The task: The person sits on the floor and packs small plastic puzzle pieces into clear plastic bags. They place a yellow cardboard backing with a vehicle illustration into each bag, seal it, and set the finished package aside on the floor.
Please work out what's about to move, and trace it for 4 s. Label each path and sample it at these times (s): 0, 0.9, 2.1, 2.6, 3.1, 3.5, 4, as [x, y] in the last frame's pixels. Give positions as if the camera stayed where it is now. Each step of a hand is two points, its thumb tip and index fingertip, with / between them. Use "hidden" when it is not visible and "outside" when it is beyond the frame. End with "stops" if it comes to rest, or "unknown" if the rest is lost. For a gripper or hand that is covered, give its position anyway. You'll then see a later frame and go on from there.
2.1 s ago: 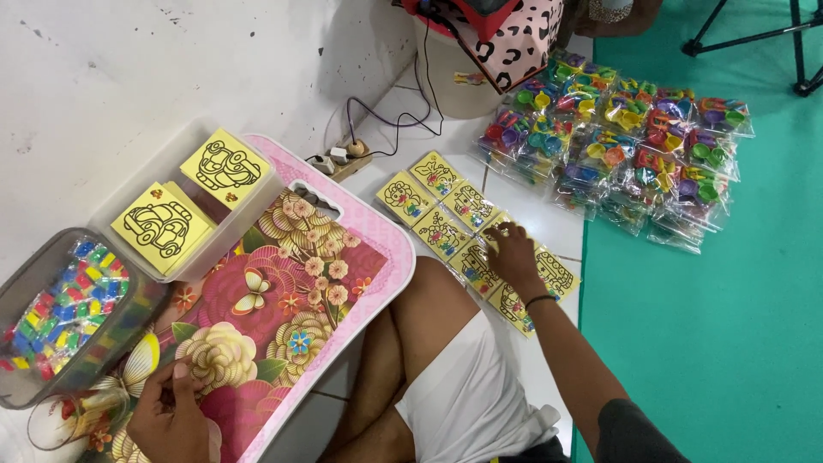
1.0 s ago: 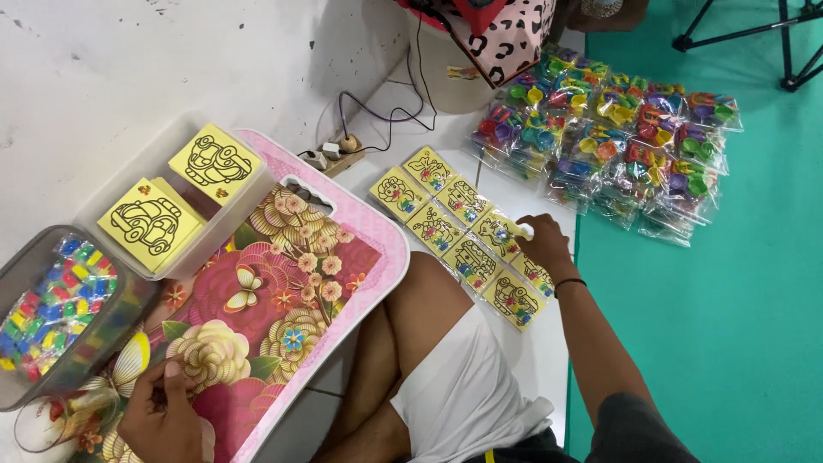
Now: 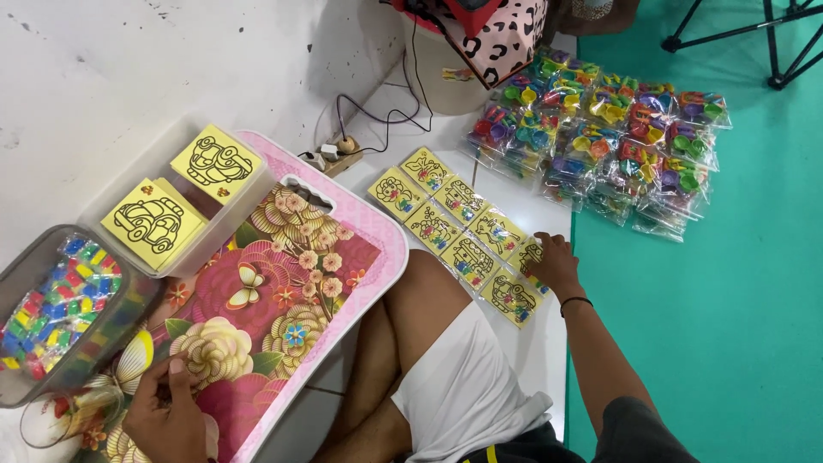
clear plastic bag: hidden hidden hidden hidden hidden outside [174, 357]
left hand: [177, 366]/[181, 364] [181, 367]/[187, 357] outside [52, 417]/outside [15, 445]/[32, 439] outside [176, 394]/[172, 380]
right hand: [532, 264]/[536, 236] [359, 229]/[351, 187] [198, 350]/[186, 333] [200, 341]/[191, 326] [201, 341]/[189, 330] [197, 345]/[191, 334] [196, 314]/[199, 339]

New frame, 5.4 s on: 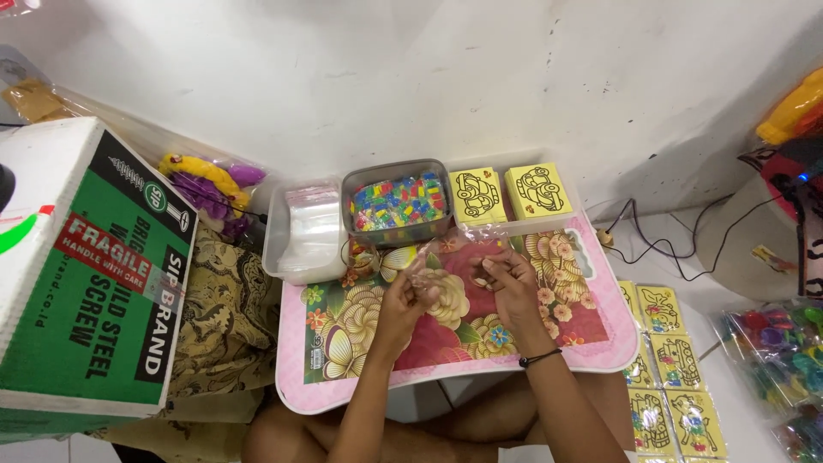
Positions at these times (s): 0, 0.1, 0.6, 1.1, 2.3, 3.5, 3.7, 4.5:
left hand: [444, 289]/[426, 256] [444, 285]/[440, 265] [428, 280]/[432, 284] [421, 275]/[421, 286] [410, 271]/[419, 276] [418, 274]/[419, 285] stops
right hand: [487, 264]/[488, 260] [485, 264]/[487, 260] [483, 253]/[483, 255] [481, 253]/[484, 253] [482, 258]/[461, 251] [504, 245]/[485, 251] [492, 252]/[484, 257] [508, 246]/[498, 231]

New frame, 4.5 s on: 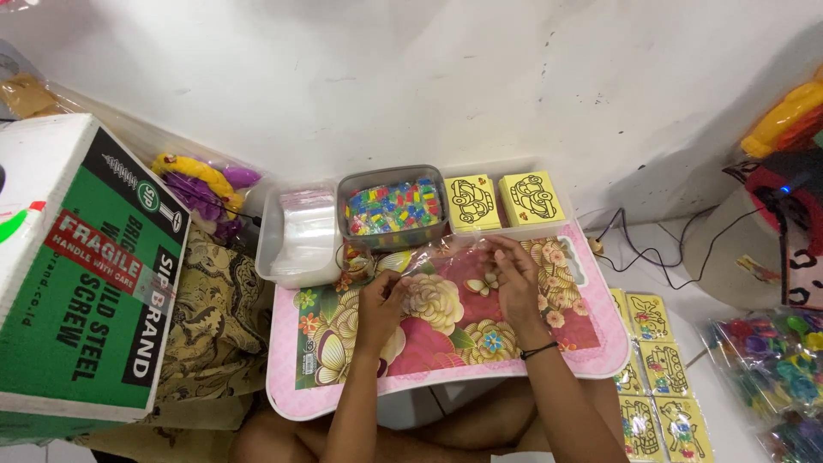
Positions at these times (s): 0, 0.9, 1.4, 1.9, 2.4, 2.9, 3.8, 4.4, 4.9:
clear plastic bag: [446, 266] [432, 277] [430, 277] [429, 271] [431, 270] [434, 272] [436, 272] [445, 271] [446, 272]
yellow card with car drawing: [471, 202] [471, 202] [475, 197] [475, 191] [510, 231] [499, 249] [474, 265] [446, 271] [432, 275]
right hand: [499, 251]/[489, 236] [482, 204]/[506, 205] [481, 208]/[503, 209] [483, 207]/[493, 204] [535, 224]/[535, 220] [526, 237]/[521, 231] [473, 263]/[489, 245] [472, 265]/[474, 260] [468, 267]/[465, 258]

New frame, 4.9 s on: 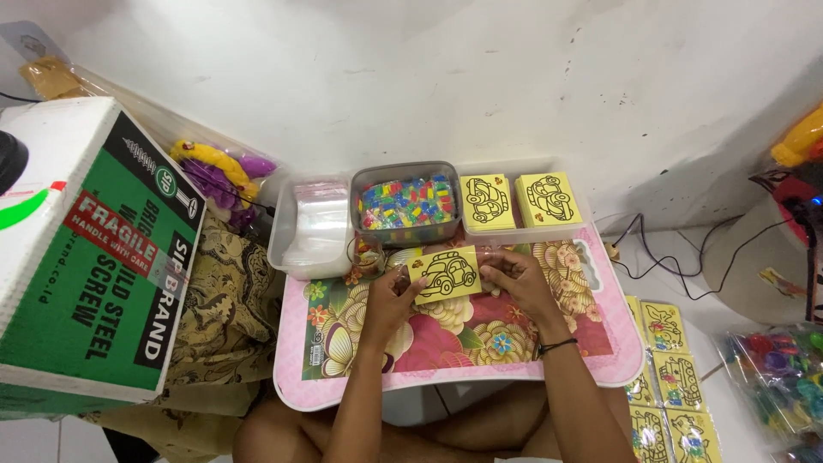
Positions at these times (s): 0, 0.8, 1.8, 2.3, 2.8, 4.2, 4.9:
left hand: [428, 282]/[426, 284] [426, 286]/[426, 277] [417, 277]/[422, 269] [413, 277]/[419, 267] [412, 276]/[418, 268] [405, 273]/[414, 266] [406, 270]/[415, 260]
right hand: [479, 269]/[477, 259] [476, 279]/[470, 266] [481, 269]/[474, 267] [484, 264]/[473, 260] [487, 261]/[476, 251] [446, 211]/[438, 198] [393, 219]/[409, 236]

